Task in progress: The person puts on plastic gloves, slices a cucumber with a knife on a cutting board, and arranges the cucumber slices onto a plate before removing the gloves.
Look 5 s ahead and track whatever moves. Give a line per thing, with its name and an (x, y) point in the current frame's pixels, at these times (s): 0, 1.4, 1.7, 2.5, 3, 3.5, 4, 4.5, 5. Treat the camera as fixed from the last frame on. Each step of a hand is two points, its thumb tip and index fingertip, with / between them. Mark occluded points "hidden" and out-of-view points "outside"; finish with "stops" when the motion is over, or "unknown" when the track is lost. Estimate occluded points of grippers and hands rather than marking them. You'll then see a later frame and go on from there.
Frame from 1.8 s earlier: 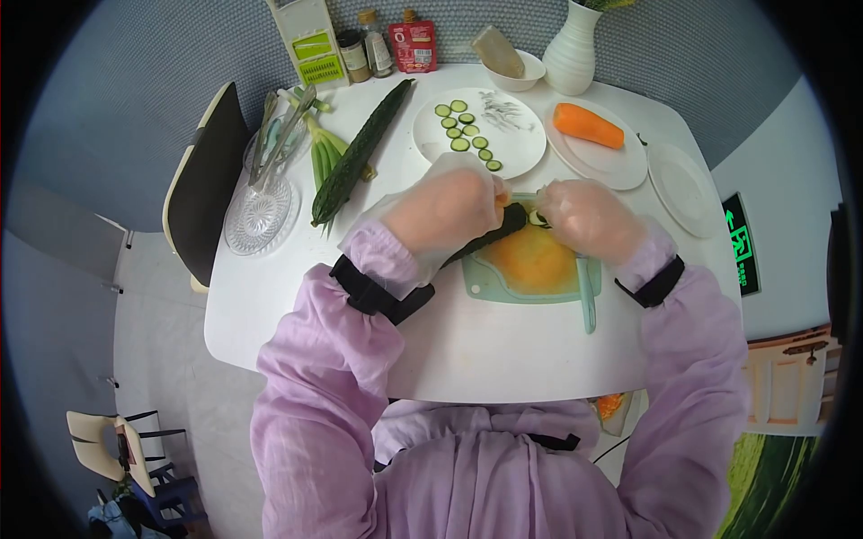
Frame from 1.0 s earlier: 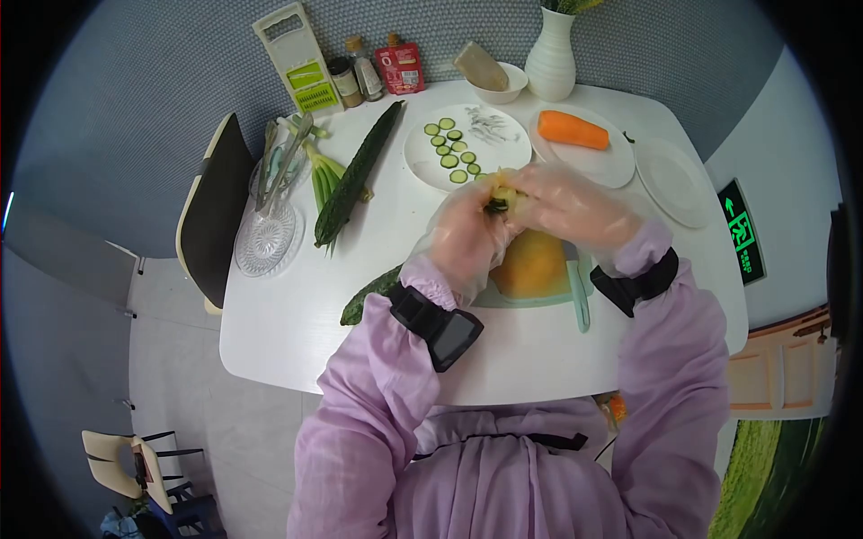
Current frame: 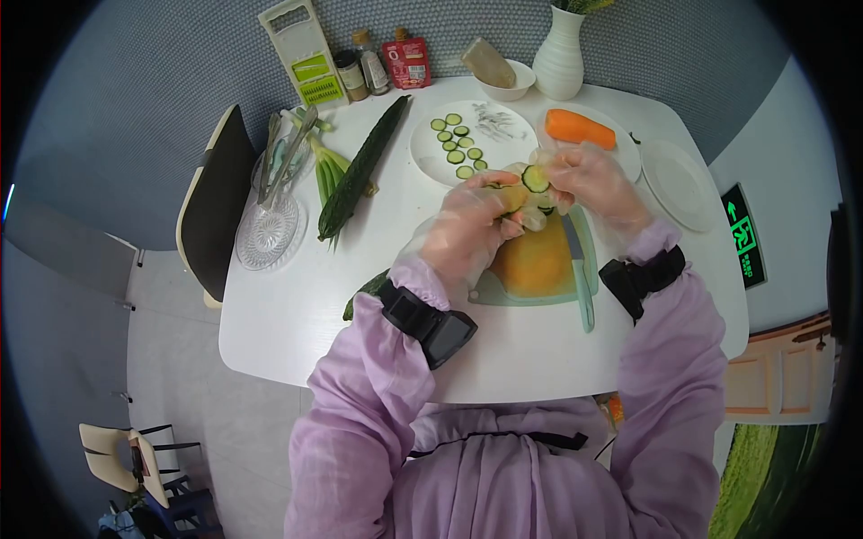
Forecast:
cucumber slice: (535, 178) (469, 113) stops
cucumber slice: hidden hidden hidden hidden hidden (461, 158) (472, 141) (482, 135) (486, 138)
left hand: (508, 192)/(509, 181) (436, 164)/(437, 165) (441, 151)/(437, 157) (452, 170)/(450, 164) (449, 167)/(451, 175) (461, 170)/(463, 174) (469, 175)/(462, 183) (454, 181)/(454, 186) (456, 181)/(456, 187)
right hand: (548, 173)/(549, 184) (511, 69)/(519, 66) (483, 84)/(492, 86) (490, 117)/(493, 123) (505, 122)/(502, 122) (471, 139)/(476, 150) (482, 140)/(487, 145) (498, 131)/(515, 136) (492, 154)/(502, 169)

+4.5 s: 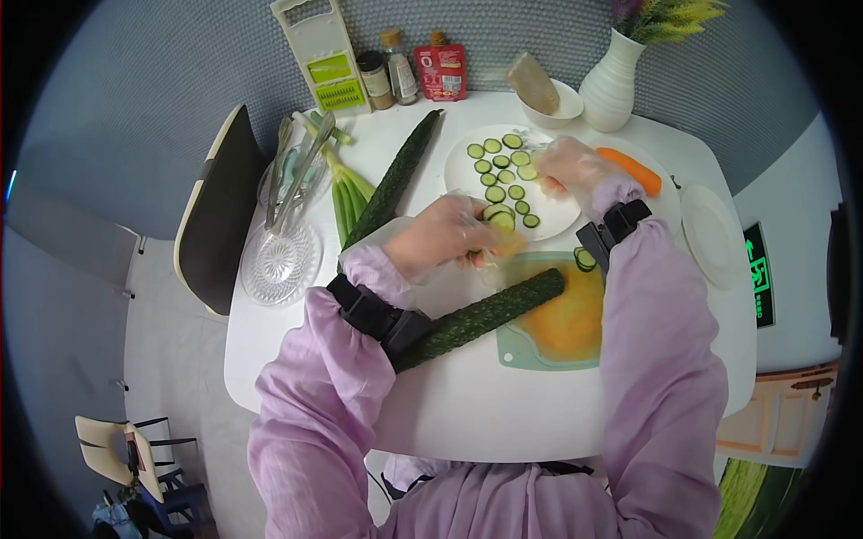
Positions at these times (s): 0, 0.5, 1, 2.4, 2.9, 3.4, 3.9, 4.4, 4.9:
cucumber slice: hidden hidden hidden (538, 218) (539, 195) stops
cucumber slice: hidden hidden hidden (535, 241) (514, 243) (512, 246) (514, 241) (542, 249) (567, 210)
left hand: (501, 238)/(498, 241) (504, 241)/(501, 243) (506, 246)/(503, 248) (525, 258)/(520, 258) (507, 255)/(501, 255) (506, 260)/(501, 260) (507, 256)/(504, 254) (526, 265)/(527, 262) (510, 248)/(507, 243)
right hand: (548, 173)/(564, 180) (535, 194)/(543, 211) (544, 144)/(551, 151) (553, 222)/(550, 225) (558, 194)/(566, 202) (547, 192)/(556, 197) (560, 170)/(564, 174) (553, 236)/(548, 238) (576, 203)/(577, 210)

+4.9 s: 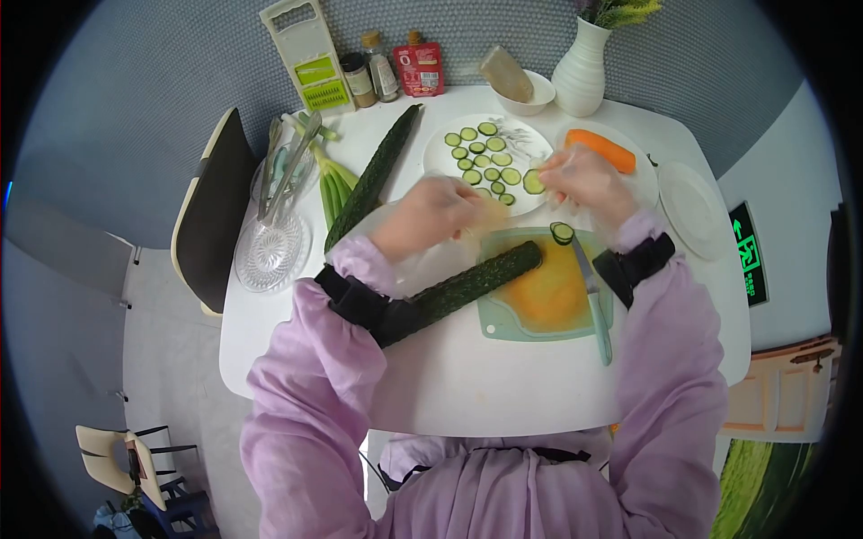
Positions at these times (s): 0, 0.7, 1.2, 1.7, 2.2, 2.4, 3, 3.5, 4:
cucumber slice: hidden hidden (485, 206) (524, 172) (513, 129) stops
left hand: (483, 218)/(481, 216) (466, 207)/(473, 198) (486, 210)/(475, 227) (507, 207)/(492, 204) (469, 214)/(482, 200) (469, 212)/(478, 209) (470, 189)/(474, 197) (471, 198)/(476, 196) (476, 206)/(481, 193)
right hand: (544, 175)/(548, 183) (529, 184)/(538, 189) (544, 162)/(551, 169) (533, 159)/(529, 165) (525, 123)/(527, 128) (514, 117)/(516, 122) (518, 110)/(520, 115) (510, 103)/(511, 107) unknown

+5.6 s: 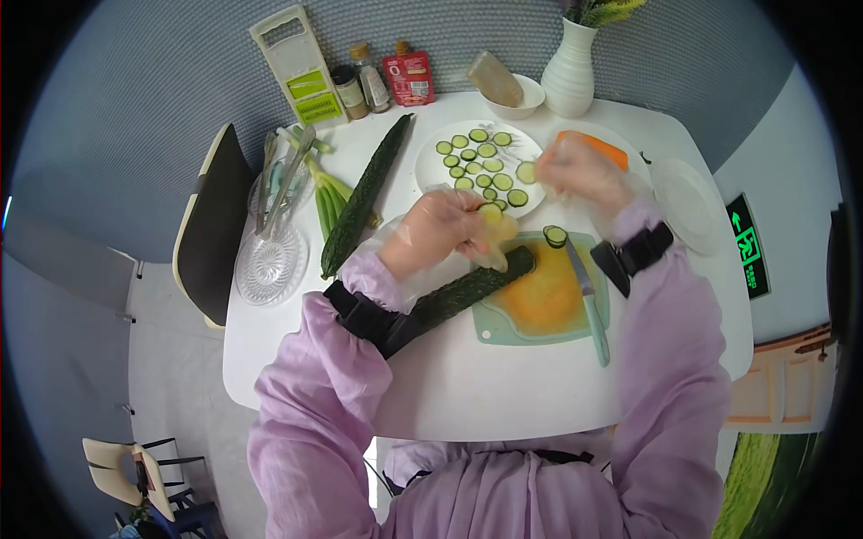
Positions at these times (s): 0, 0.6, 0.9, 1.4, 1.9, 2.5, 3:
cucumber slice: (527, 172) (511, 154) (513, 154) (511, 154) (510, 154) stops
cucumber slice: (489, 214) (473, 219) (473, 219) (476, 205) (480, 213) (476, 217) (497, 196)
left hand: (484, 219)/(488, 214) (466, 223)/(471, 222) (466, 224)/(469, 219) (470, 212)/(469, 215) (472, 217)/(469, 218) (466, 222)/(465, 223) (486, 200)/(482, 215)
right hand: (541, 173)/(542, 177) (524, 152)/(529, 154) (516, 145)/(526, 149) (522, 152)/(521, 163) (520, 177)/(518, 177) (518, 157)/(520, 156) (504, 181)/(505, 185)

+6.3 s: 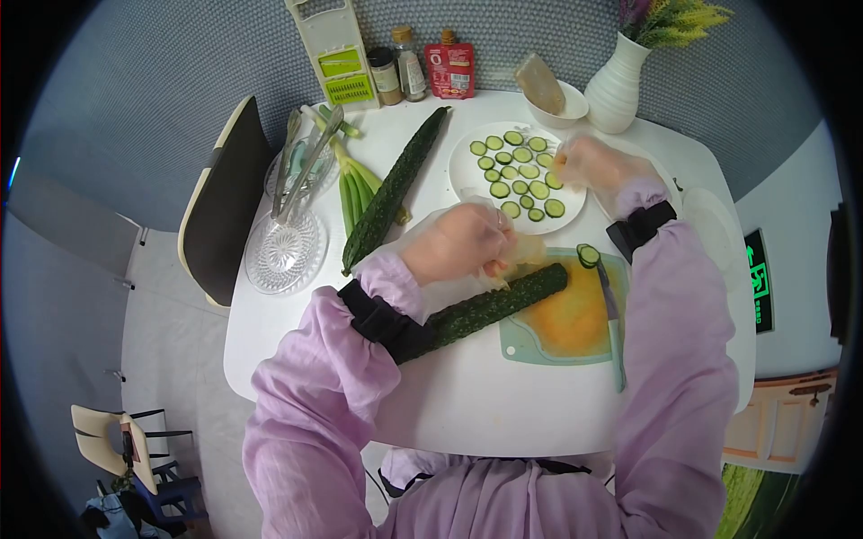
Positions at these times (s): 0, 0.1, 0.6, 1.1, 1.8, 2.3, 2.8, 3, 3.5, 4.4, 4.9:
cucumber with cut end: (475, 313) (475, 313) (475, 313) (475, 313) (475, 313) (475, 313) (475, 313) (475, 313) (475, 313) (490, 305) (445, 292)
cucumber slice: (588, 253) (588, 253) (588, 253) (588, 253) (588, 253) (588, 250) (565, 190) stops
left hand: (503, 246)/(507, 251) (505, 246)/(509, 251) (503, 248)/(509, 253) (505, 250)/(510, 255) (528, 270)/(525, 265) (513, 268)/(520, 258) (515, 275)/(518, 271) (510, 273)/(520, 267) (512, 277)/(521, 267) (523, 320)/(508, 299) (470, 304)/(455, 287)

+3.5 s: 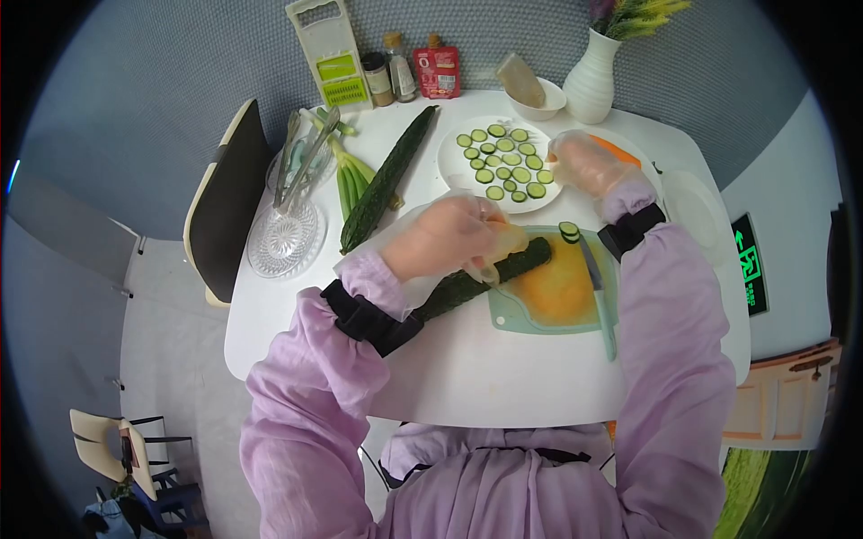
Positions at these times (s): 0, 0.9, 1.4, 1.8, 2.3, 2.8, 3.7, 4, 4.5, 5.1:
cucumber with cut end: (462, 286) (479, 278) (437, 268) (435, 267) (461, 261) (459, 259) (456, 255) (450, 250) (446, 248) (453, 248)
cucumber slice: (568, 229) (568, 229) (568, 229) (568, 229) (568, 231) (569, 231) (509, 171) (446, 152) (438, 155) (450, 156)
left hand: (496, 241)/(504, 236) (510, 288)/(495, 268) (459, 276)/(445, 261) (465, 262)/(450, 251) (499, 275)/(496, 267) (493, 284)/(495, 274) (494, 273)/(487, 260) (488, 269)/(478, 263) (480, 278)/(474, 257) (475, 273)/(470, 269)
right hand: (560, 166)/(560, 158) (586, 275)/(583, 270) (600, 259)/(598, 262) (602, 234)/(600, 224) (572, 239)/(580, 233) (569, 235)/(579, 229) (514, 181)/(510, 166) (453, 159)/(450, 145) (453, 162)/(455, 152) (543, 176)/(551, 174)

